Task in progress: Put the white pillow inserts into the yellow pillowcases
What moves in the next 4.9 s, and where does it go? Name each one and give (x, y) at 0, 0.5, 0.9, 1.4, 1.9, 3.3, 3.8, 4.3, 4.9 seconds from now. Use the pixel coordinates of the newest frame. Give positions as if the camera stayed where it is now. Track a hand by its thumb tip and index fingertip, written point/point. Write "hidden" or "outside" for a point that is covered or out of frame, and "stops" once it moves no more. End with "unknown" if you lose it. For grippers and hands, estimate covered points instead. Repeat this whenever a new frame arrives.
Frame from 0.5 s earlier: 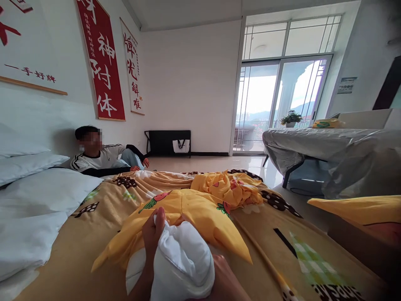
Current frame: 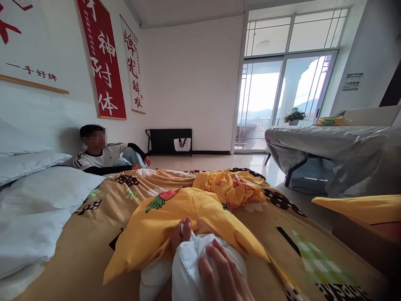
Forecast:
yellow carrot-print pillowcase: (182, 216) (182, 216) (182, 216) (182, 216) (182, 210) (195, 204) (196, 208) (194, 211) (187, 208)
white pillow insert: (190, 264) (195, 269) (179, 274) (180, 278) (182, 268) (207, 258) (216, 265) (225, 267) (204, 263)

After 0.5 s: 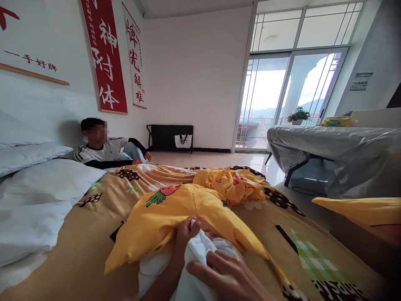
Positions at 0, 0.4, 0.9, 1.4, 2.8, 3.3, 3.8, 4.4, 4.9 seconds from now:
yellow carrot-print pillowcase: (182, 211) (182, 211) (182, 211) (183, 205) (196, 200) (197, 205) (195, 207) (187, 204) (191, 218)
white pillow insert: (194, 263) (179, 268) (180, 271) (182, 262) (206, 253) (214, 260) (223, 262) (203, 257) (216, 280)
left hand: (205, 217)/(194, 229) (169, 222)/(168, 230) (160, 240)/(169, 237) (152, 224)/(162, 220) (174, 219)/(176, 206) (183, 226)/(185, 234) (202, 249)/(202, 251) (179, 221)/(184, 218) (190, 268)/(199, 245)

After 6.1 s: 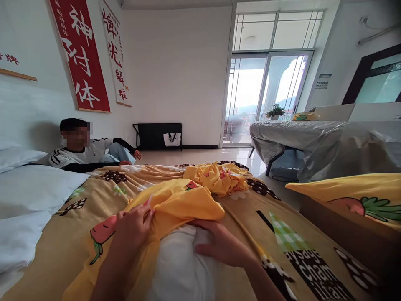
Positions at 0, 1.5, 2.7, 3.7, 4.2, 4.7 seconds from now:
yellow carrot-print pillowcase: (164, 213) (155, 224) (153, 220) (143, 217) hidden (234, 267)
white pillow insert: (182, 263) (165, 285) (179, 266) (202, 225) hidden outside
left hand: (153, 209)/(154, 216) (165, 267)/(170, 233) (164, 234)/(169, 235) (196, 210)/(202, 212) unknown
right hand: (193, 248)/(187, 225) (174, 278)/(171, 257) (170, 270)/(157, 256) (173, 265)/(175, 231) unknown

